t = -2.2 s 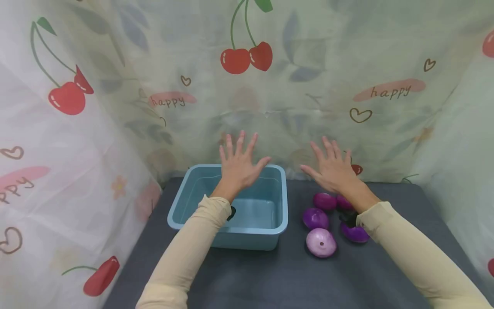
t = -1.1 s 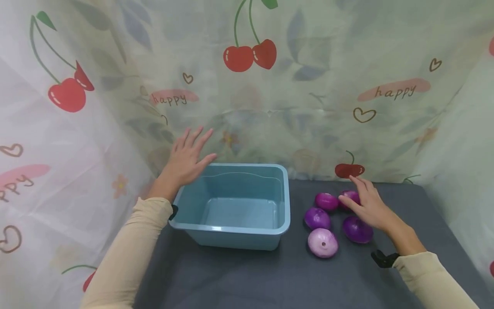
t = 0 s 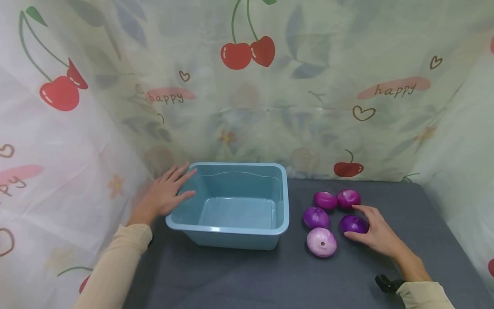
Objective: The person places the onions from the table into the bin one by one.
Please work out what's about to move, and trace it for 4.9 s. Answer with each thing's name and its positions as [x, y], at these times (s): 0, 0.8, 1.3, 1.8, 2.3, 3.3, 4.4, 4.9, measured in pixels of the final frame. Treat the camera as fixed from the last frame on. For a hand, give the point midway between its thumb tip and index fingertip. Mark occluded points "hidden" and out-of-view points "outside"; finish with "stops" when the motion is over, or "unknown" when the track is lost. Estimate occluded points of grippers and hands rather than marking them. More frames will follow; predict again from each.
dark purple onion: [354, 227] [351, 219] [331, 190] [293, 163] [250, 157] [206, 187] [212, 204] [212, 204]
right hand: [345, 217] [342, 213] [323, 188] [290, 164] [246, 156] [205, 187] [205, 189] [227, 167]

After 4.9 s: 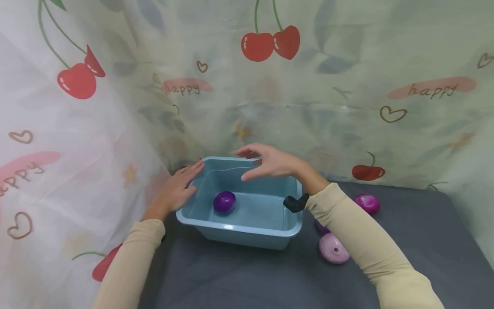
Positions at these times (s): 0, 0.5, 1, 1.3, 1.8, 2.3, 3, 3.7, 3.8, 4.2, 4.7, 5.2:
magenta onion with pale patch: [367, 204] [367, 204] [367, 204] [367, 204] [367, 204] [370, 202] [345, 163] [281, 148] [271, 151] [238, 167] [218, 191] [219, 204]
right hand: [242, 165] [306, 158] [348, 180] [355, 188] [357, 197] [360, 196] [337, 160] [275, 148] [264, 150] [233, 166] [214, 191] [215, 202]

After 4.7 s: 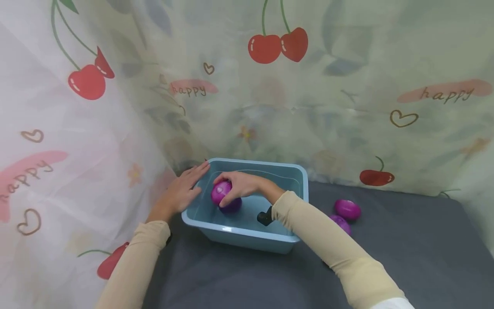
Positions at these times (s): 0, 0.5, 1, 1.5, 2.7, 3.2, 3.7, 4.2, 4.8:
magenta onion with pale patch: [222, 193] [223, 205] [224, 220] stops
right hand: [219, 192] [219, 203] [218, 202] [220, 196] [294, 164] [329, 176] [345, 191] [341, 200] [341, 198]

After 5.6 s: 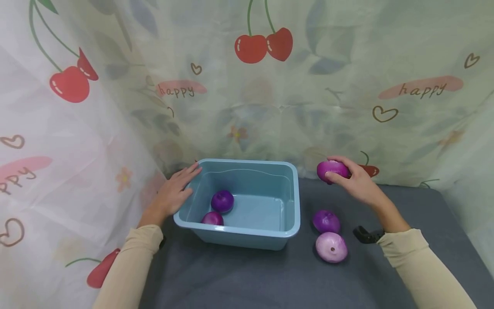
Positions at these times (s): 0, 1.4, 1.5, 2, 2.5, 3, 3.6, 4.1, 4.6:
magenta onion: [333, 172] [243, 168] [237, 171] [224, 177] [228, 188] [232, 189] [262, 219] stops
right hand: [324, 166] [238, 168] [232, 172] [221, 177] [225, 189] [230, 192] [229, 192] [230, 185] [258, 171]

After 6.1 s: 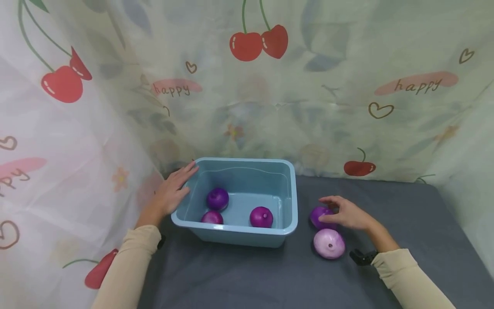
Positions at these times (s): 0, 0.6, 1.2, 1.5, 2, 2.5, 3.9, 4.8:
violet onion: [323, 217] [322, 217] [324, 202] [323, 187] [291, 175] [255, 169] [226, 182] [239, 207]
right hand: [317, 207] [314, 211] [317, 197] [316, 183] [289, 170] [253, 163] [221, 181] [222, 184]

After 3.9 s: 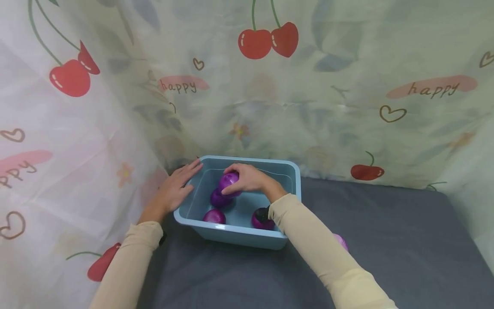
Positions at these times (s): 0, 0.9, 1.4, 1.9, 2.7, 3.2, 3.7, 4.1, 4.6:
violet onion: [230, 184] [242, 212] stops
pale pink onion: [340, 242] [340, 242] [340, 242] [340, 242] [340, 242] [340, 242] [333, 250] [332, 243] [331, 228]
right hand: [225, 180] [226, 183] [226, 173] [265, 166] [319, 205] [325, 229] [321, 238] [321, 234] [318, 222]

